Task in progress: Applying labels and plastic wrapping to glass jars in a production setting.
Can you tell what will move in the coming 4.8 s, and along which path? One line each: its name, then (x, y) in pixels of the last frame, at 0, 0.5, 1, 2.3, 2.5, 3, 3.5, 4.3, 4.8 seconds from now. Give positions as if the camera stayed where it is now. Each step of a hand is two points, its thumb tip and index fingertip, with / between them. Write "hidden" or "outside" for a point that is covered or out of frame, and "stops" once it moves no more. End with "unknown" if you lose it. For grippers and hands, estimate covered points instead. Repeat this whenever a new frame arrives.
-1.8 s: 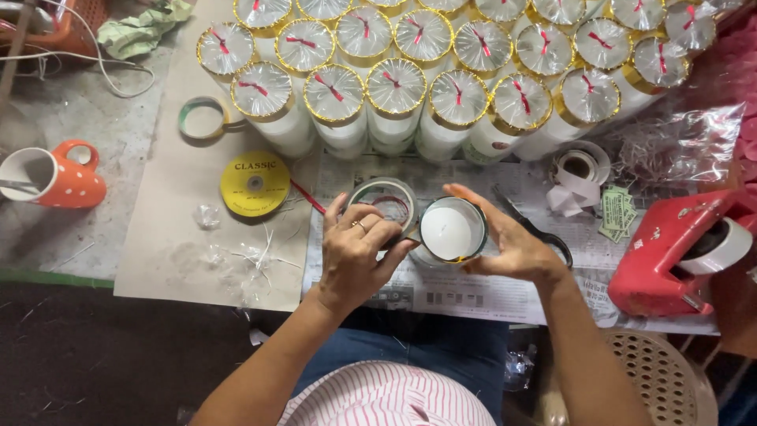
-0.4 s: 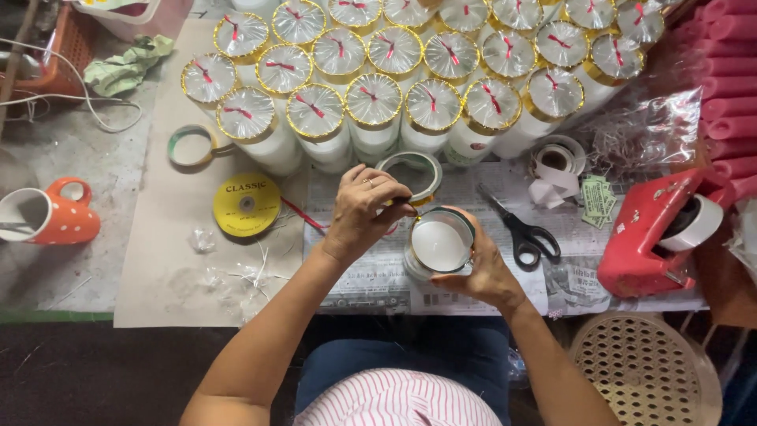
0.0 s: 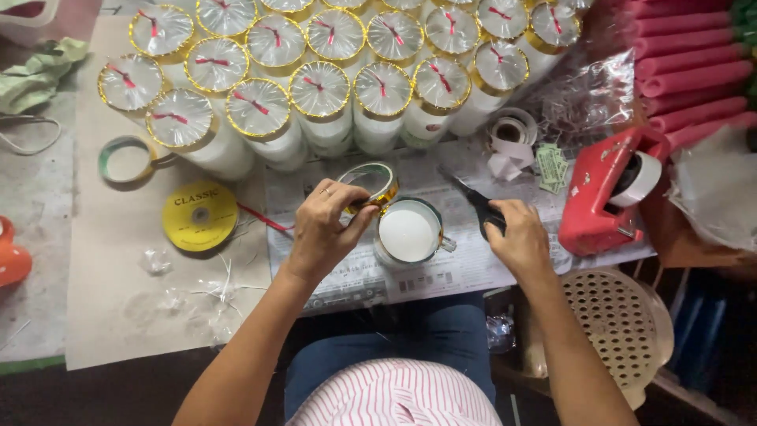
glass jar with white candle: (408, 234) (408, 234) (408, 234) (406, 238) (403, 235) (398, 202) stops
roll of gold tape: (368, 187) (367, 179) (369, 170) (299, 214) stops
black scissors: (479, 204) (506, 204) (434, 210) (464, 219) stops
strip of clear tape: hidden hidden hidden hidden hidden hidden (637, 260) (512, 291) (477, 279)
left hand: (376, 204)/(369, 199) (367, 214)/(366, 204) (364, 202)/(365, 204) (419, 278)/(385, 203) (422, 270)/(386, 200) (428, 230)/(361, 171) (377, 250)/(308, 197) (461, 313)/(452, 275) (475, 287)/(467, 278)
right hand: (488, 225)/(491, 203) (535, 229)/(515, 197) (462, 218)/(456, 196) (483, 267)/(488, 238) (557, 277)/(562, 259) (628, 212)/(625, 218) (635, 264)/(638, 270) (513, 273)/(516, 288) (483, 274)/(503, 287)

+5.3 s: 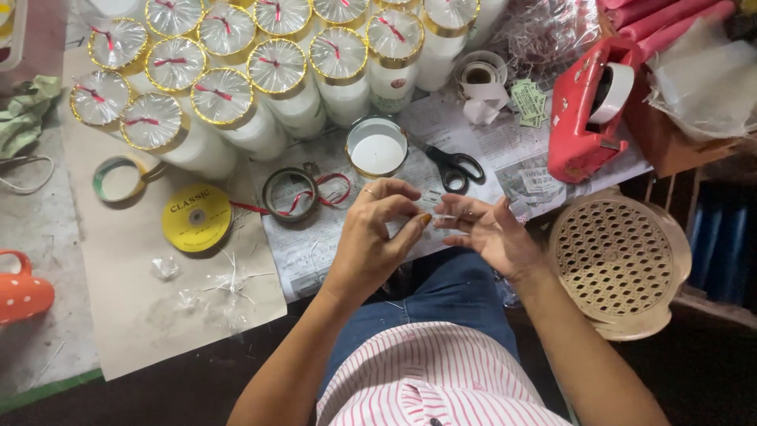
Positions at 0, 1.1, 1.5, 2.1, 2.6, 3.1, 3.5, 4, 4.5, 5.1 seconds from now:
strip of clear tape: (434, 217) (381, 181) (380, 171) (388, 170) (384, 172) hidden hidden hidden hidden hidden
strip of clear tape: hidden hidden hidden hidden hidden hidden hidden hidden (639, 142) (543, 194)
left hand: (428, 217)/(419, 221) (353, 179)/(347, 181) (358, 169)/(352, 166) (354, 159)/(348, 156) (359, 175)/(359, 172) (379, 170)/(375, 175) (385, 179)/(367, 173) (410, 167)/(389, 138) (358, 171)/(338, 150) (367, 190)/(330, 133)
right hand: (507, 198)/(443, 198) (410, 178)/(412, 176) (407, 167)/(412, 163) (417, 153)/(423, 140) (413, 172)/(411, 164) (387, 171)/(385, 171) (403, 161)/(397, 152) (628, 118)/(630, 127) (642, 132)/(640, 147) (545, 189)/(547, 188)

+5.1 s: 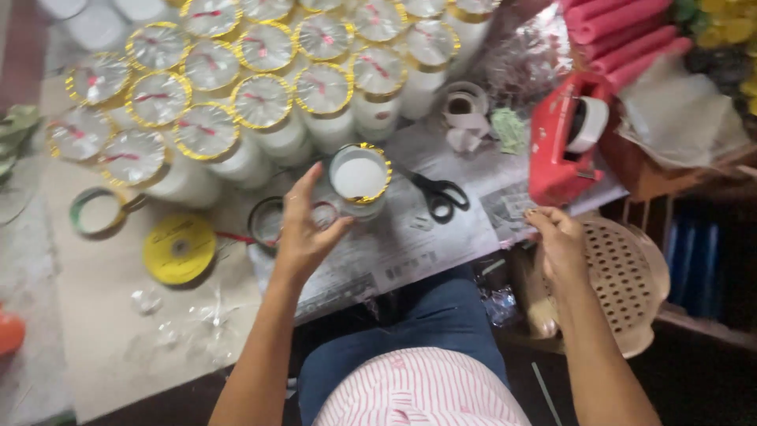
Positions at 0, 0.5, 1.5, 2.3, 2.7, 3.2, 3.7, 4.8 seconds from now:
strip of clear tape: (526, 218) (416, 221) (381, 234) (360, 205) (365, 195) (372, 194) hidden hidden
left hand: (354, 220)/(316, 164) (341, 223)/(323, 179) (361, 242)/(360, 244) (334, 201)/(330, 200) (345, 190)/(339, 184) (338, 181)/(332, 178) (359, 197)/(363, 193) (405, 197)/(376, 172)
right hand: (529, 213)/(531, 212) (420, 217)/(426, 228) (411, 234)/(404, 218) (385, 206)/(389, 206) (386, 195)/(395, 190) (404, 179)/(412, 165) (378, 199)/(372, 192) (590, 157)/(591, 163)

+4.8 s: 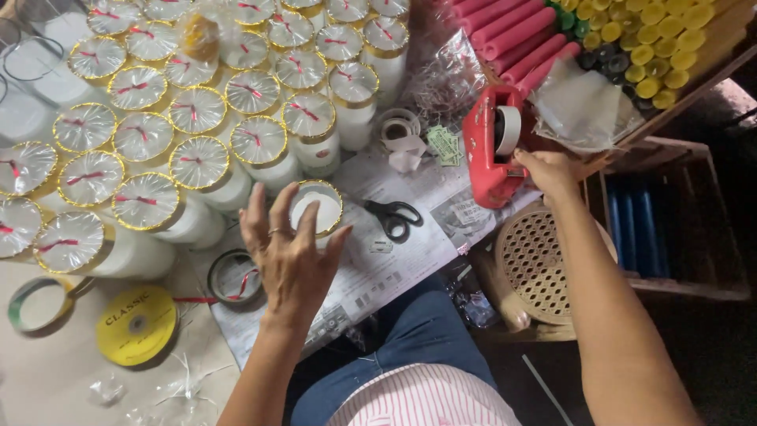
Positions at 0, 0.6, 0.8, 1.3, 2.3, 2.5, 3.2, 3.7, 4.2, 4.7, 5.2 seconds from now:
strip of clear tape: hidden (514, 209) (482, 222) (422, 244) (356, 253) (348, 261) (335, 235) (331, 232) (329, 226) (320, 231) hidden
left hand: (347, 227)/(315, 208) (279, 247)/(266, 235) (290, 250)/(273, 225) (354, 229)/(287, 201) (329, 263)/(329, 267) (328, 265)/(328, 269) (306, 246)/(302, 246) (305, 243)/(299, 244) (303, 231)/(297, 228) (280, 230)/(274, 231) (320, 231)/(320, 235)
right hand: (513, 156)/(516, 161) (516, 205)/(517, 208) (482, 211)/(484, 213) (428, 240)/(421, 244) (404, 219)/(380, 220) (404, 250)/(364, 237) (361, 221)/(365, 221) (357, 216)/(360, 218) (352, 206)/(357, 195) (359, 214)/(356, 210) (327, 231)/(324, 230)

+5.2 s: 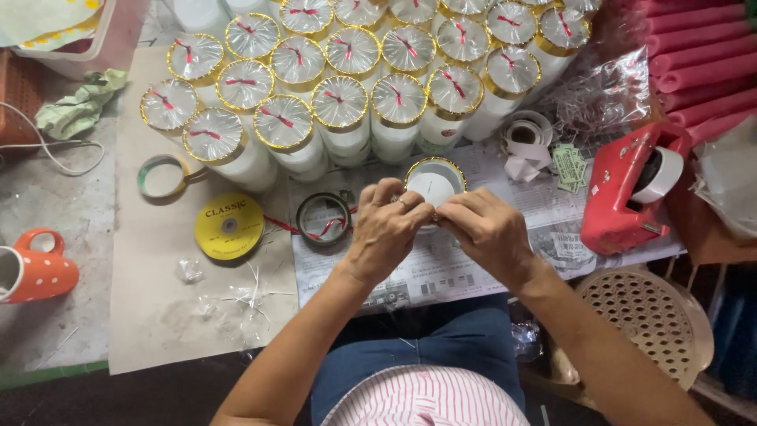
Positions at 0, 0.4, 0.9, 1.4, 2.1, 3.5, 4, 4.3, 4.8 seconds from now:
clear plastic bag: hidden hidden (752, 165) (734, 174) (744, 170) (567, 266) (521, 289) (418, 309) (421, 302)
left hand: (432, 212)/(429, 215) (433, 220)/(425, 212) (403, 246)/(401, 220) (392, 249)/(394, 236) (381, 257)/(383, 245) (515, 249)/(542, 218) (438, 275)/(441, 276) (425, 297)/(407, 307) (408, 285)/(407, 286)
right hand: (438, 214)/(437, 213) (442, 214)/(445, 209) (726, 171)/(756, 172) (730, 172)/(749, 180) outside (581, 259)/(609, 269) (583, 272)/(590, 295) (405, 344)/(416, 327) (434, 296)/(440, 308)

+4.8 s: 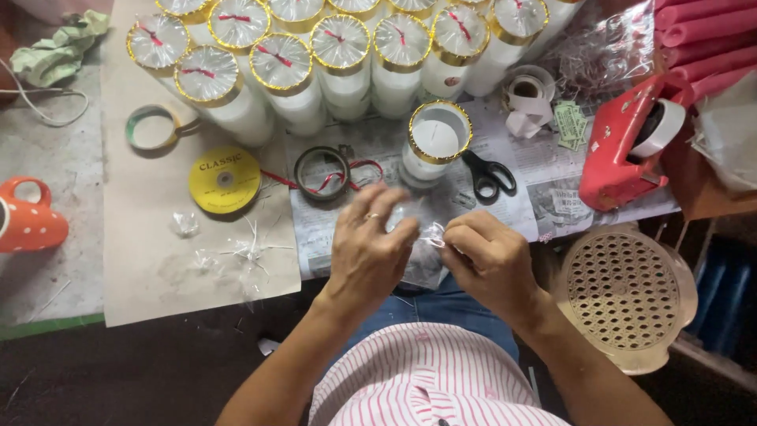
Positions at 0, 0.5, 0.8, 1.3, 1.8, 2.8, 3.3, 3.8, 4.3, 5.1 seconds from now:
glass jar with white candle: (435, 141) (435, 141) (435, 141) (435, 141) (435, 141) (467, 149) (450, 181) (425, 164) (415, 154) (415, 154)
clear plastic bag: (426, 243) (435, 238) (392, 236) (416, 228) (400, 222) (400, 210) (393, 188) (399, 191) (417, 204) (414, 123)
left hand: (413, 227)/(412, 227) (433, 292)/(416, 281) (393, 215)/(364, 230) (441, 252)/(442, 251) (357, 197)/(353, 205) (375, 229)/(384, 193) (411, 199)/(401, 167) (389, 178)/(399, 142) (384, 187)/(385, 185) (367, 124)/(372, 120)
right hand: (439, 237)/(444, 247) (442, 198)/(450, 187) (398, 271)/(409, 268) (425, 221)/(435, 221) (434, 259)/(432, 245) (475, 152)/(507, 101) (471, 197)/(511, 161) (403, 185)/(428, 117) (438, 166)/(438, 166) (456, 112)/(449, 107)

